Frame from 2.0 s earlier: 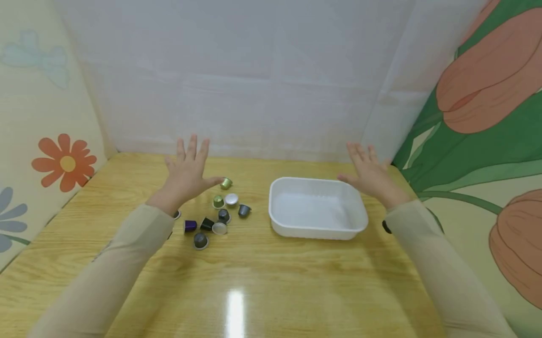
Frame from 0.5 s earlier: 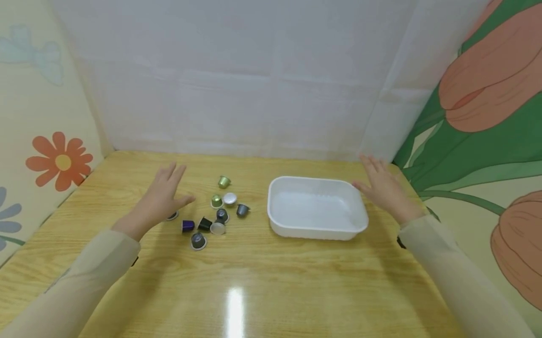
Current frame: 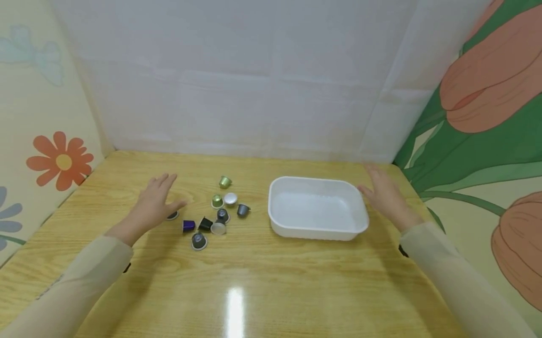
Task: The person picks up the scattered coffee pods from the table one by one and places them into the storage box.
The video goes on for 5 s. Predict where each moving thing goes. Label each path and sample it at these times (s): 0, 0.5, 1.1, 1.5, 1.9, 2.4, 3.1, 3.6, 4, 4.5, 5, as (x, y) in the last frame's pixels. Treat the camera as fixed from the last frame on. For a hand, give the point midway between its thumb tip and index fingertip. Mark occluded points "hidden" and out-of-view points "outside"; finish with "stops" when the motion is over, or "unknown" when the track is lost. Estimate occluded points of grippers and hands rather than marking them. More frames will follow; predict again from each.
dark gray coffee pod: (172, 215) (172, 215) (172, 215) (172, 215) (171, 212) (174, 213) (173, 204) (185, 199) (194, 198) (206, 202) (220, 204)
left hand: (172, 188) (164, 198) (162, 208) (163, 210) (166, 210) (168, 211) (168, 202) (180, 196) (189, 196) (202, 201) (217, 204)
right hand: (353, 174) (357, 180) (354, 201) (349, 201) stops

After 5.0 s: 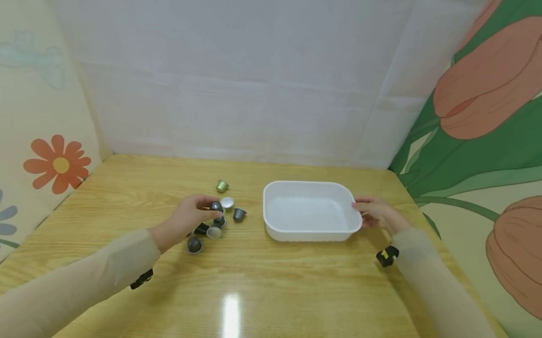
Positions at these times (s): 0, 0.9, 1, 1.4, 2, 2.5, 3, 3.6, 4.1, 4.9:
dark gray coffee pod: (216, 207) (239, 208) (240, 208) (248, 210) (261, 209) (270, 207) (281, 204) (291, 206) (297, 212) (305, 216)
left hand: (213, 207) (233, 207) (235, 207) (243, 210) (256, 209) (264, 207) (276, 205) (285, 208) (290, 214) (298, 217)

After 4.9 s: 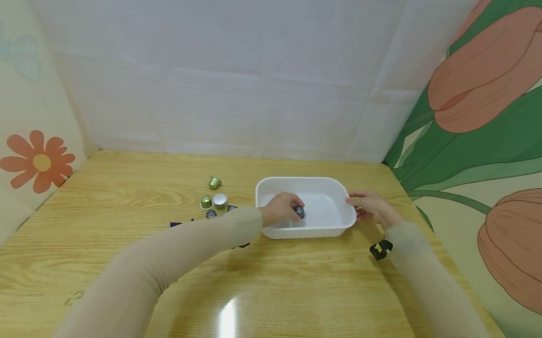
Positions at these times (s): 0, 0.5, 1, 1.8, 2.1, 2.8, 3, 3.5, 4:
left hand: (292, 214) (289, 208) (271, 203) (246, 203) (234, 205) (209, 206) (204, 207) (192, 210) (177, 211)

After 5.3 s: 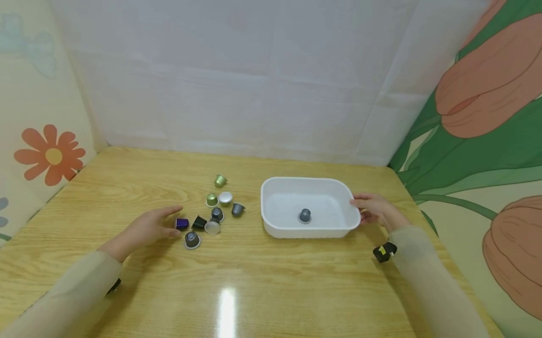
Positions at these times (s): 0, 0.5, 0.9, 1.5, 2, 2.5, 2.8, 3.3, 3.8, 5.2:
purple coffee pod: (182, 223) (181, 224) (180, 223) (180, 218) (187, 209) (204, 209) (207, 209) (220, 209) (234, 209) (260, 204)
left hand: (174, 221) (173, 224) (172, 223) (172, 216) (177, 207) (194, 207) (198, 207) (211, 207) (222, 206) (249, 202)

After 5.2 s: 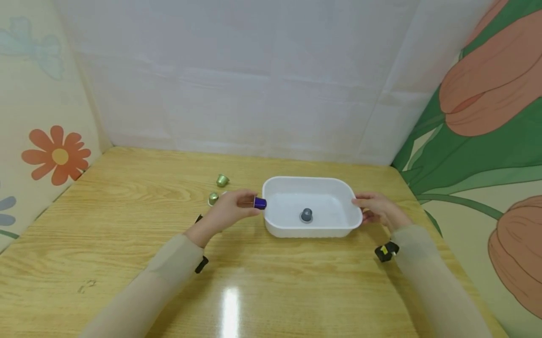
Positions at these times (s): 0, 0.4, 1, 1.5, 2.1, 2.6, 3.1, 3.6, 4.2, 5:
purple coffee pod: (260, 203) (265, 198) (269, 193) (276, 192) (287, 190) (296, 192) (296, 190) (298, 200) (313, 195) (313, 195)
left hand: (250, 202) (255, 197) (260, 191) (266, 192) (278, 190) (286, 192) (286, 191) (288, 193) (288, 189) (274, 186)

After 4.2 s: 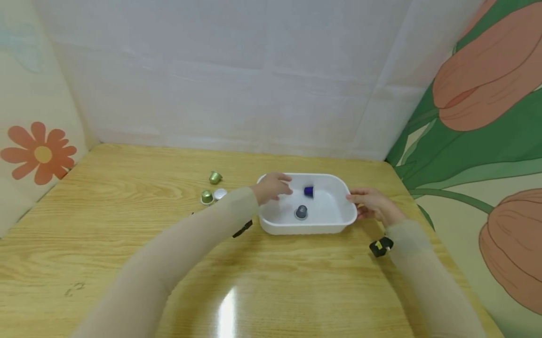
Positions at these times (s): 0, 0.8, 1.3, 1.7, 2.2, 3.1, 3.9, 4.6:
left hand: (282, 186) (268, 183) (253, 177) (238, 172) (224, 167) (206, 165) (209, 173) (209, 178)

